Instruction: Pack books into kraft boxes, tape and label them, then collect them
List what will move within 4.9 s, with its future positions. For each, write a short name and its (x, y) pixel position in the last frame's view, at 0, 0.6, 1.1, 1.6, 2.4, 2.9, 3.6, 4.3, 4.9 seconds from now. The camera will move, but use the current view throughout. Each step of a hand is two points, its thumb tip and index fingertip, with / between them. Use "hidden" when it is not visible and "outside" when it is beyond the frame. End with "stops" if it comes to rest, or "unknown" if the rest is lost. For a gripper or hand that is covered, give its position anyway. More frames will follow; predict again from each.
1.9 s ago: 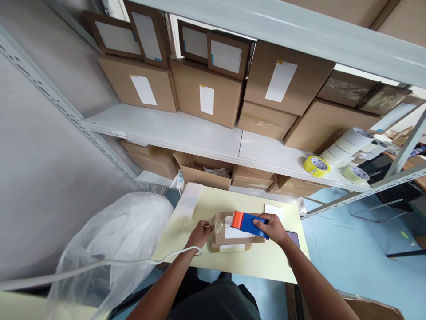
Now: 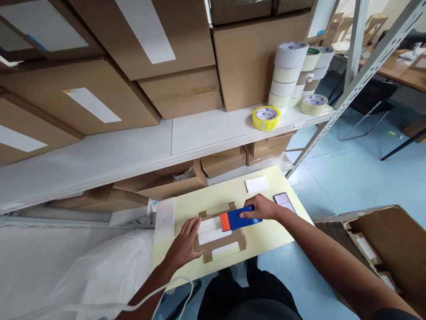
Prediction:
small kraft box with white labels: (220, 233) (219, 232) (222, 231) (223, 230) (222, 230) (219, 231) (213, 237) (214, 229) (211, 232)
blue and orange tape dispenser: (240, 218) (255, 217) (251, 217) (264, 213) (256, 211) (257, 215) stops
left hand: (200, 246)/(202, 217) (202, 243)/(203, 217) (218, 240)/(213, 214) (218, 239)/(215, 213) (217, 237)/(217, 215) (219, 238)/(217, 217) (200, 230)/(188, 220) (198, 251)/(192, 241) (198, 252)/(195, 242)
right hand: (240, 218)/(247, 216) (258, 214)/(264, 214) (253, 216)/(260, 214) (265, 214)/(274, 213) (258, 216)/(260, 216) (231, 233)/(234, 213) (233, 231)/(235, 221) (244, 247)/(240, 234) (241, 245)/(237, 235)

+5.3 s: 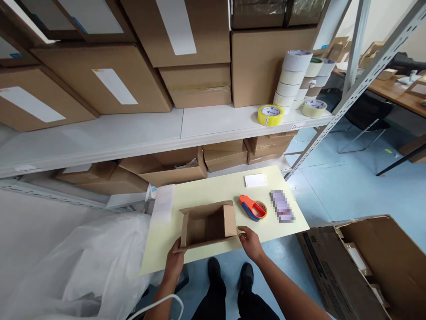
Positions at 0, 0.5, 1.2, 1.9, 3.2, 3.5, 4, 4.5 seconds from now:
small kraft box with white labels: (208, 225) (208, 230) (205, 231) (205, 231) (202, 222) (201, 223) (197, 225) (196, 224)
book in white protective wrap: (162, 204) (162, 204) (163, 206) (163, 205) (211, 225) (202, 224) (202, 224) hidden
left hand: (187, 242)/(188, 237) (191, 232)/(191, 219) (156, 209)/(152, 209) (156, 208)/(155, 206) (209, 215)/(207, 208) (186, 219)/(191, 210) (182, 243)/(185, 230) (181, 227)/(174, 209)
right hand: (239, 234)/(236, 229) (225, 229)/(229, 213) (226, 223)/(233, 213) (221, 231)/(229, 219) (228, 220)/(227, 228) (224, 225)/(226, 215) (209, 238)/(214, 221) unknown

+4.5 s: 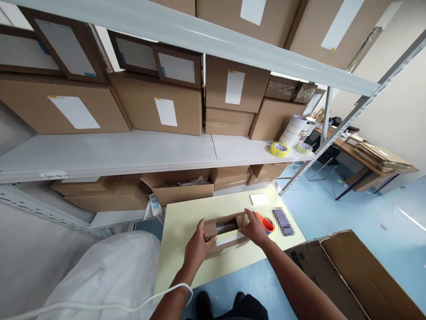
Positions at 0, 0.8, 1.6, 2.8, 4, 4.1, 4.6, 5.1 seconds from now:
blue and orange tape dispenser: (265, 223) (260, 220) (239, 225) (229, 230) (226, 232) (226, 232) (227, 230) (250, 225)
left hand: (213, 237)/(204, 221) (209, 235)/(205, 234) (210, 237)/(208, 233) (197, 235)/(201, 237) (216, 250)/(204, 233) (218, 252)/(205, 233) (220, 252)/(212, 221) (214, 255)/(211, 223)

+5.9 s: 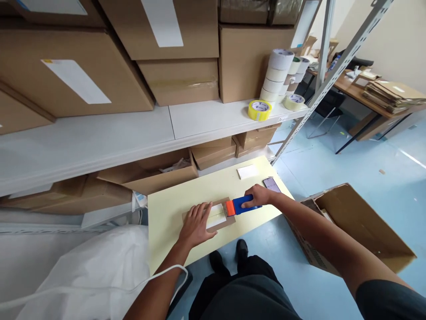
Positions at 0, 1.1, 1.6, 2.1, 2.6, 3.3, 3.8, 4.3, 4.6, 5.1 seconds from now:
small kraft box with white labels: (210, 218) (210, 213) (210, 216) (210, 215) (210, 213) (209, 216) (199, 216) (190, 220) (192, 222) (198, 217)
blue and orange tape dispenser: (242, 204) (260, 199) (250, 194) (251, 196) (251, 196) (251, 196) (251, 196) (249, 197) (249, 194) (245, 209)
left hand: (213, 230)/(211, 203) (211, 225)/(218, 206) (211, 227)/(219, 208) (211, 226)/(218, 207) (211, 224)/(217, 206) (209, 224)/(211, 202) (194, 205)/(191, 196) (184, 219)/(175, 224) (186, 221)/(180, 232) (217, 212)/(219, 204)
right hand: (244, 206)/(249, 202) (243, 208)/(246, 206) (253, 203)/(249, 198) (237, 199)/(232, 193) (227, 218)/(229, 203) (240, 214)/(238, 207) (245, 209)/(243, 208) (253, 197)/(251, 195) (249, 204)/(248, 201) (253, 219)/(249, 213)

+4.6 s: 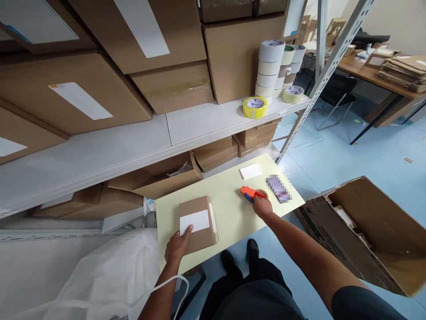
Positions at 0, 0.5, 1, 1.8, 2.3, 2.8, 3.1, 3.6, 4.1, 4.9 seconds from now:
blue and orange tape dispenser: (253, 195) (246, 211) (253, 228) (257, 231) (248, 241) (241, 238) (238, 240) (233, 244) (234, 246) (245, 246)
left hand: (190, 224)/(187, 234) (216, 215)/(218, 207) (237, 218)/(236, 222) (246, 219)/(245, 225) (232, 218)/(230, 224) (224, 204)/(221, 209) (219, 207)/(218, 211) (214, 207)/(216, 204) (212, 251)/(220, 224) (220, 226)/(216, 219)
right hand: (253, 204)/(252, 201) (255, 221)/(250, 215) (265, 238)/(258, 229) (268, 243)/(264, 234) (257, 252)/(255, 240) (246, 235)/(247, 245) (240, 232)/(241, 240) (235, 233)/(235, 238) (238, 234)/(234, 240) (247, 233)/(244, 240)

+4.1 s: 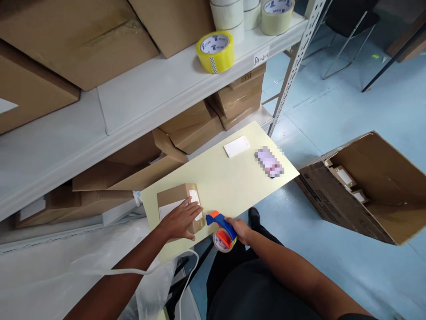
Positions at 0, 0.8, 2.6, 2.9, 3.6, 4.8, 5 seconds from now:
small kraft box with white labels: (180, 212) (178, 218) (182, 225) (192, 218) (187, 219) (182, 216) (185, 214)
blue and orange tape dispenser: (222, 229) (232, 229) (234, 224) (228, 205) (234, 235) stops
left hand: (197, 239)/(204, 212) (204, 214)/(199, 207) (210, 214)/(211, 202) (206, 193)/(204, 191) (178, 190)/(178, 186) (193, 187)/(193, 186) (190, 187)/(187, 183)
right hand: (225, 217)/(222, 223) (234, 215)/(231, 223) (236, 210)/(231, 218) (234, 193)/(231, 193) (236, 220)/(233, 228) stops

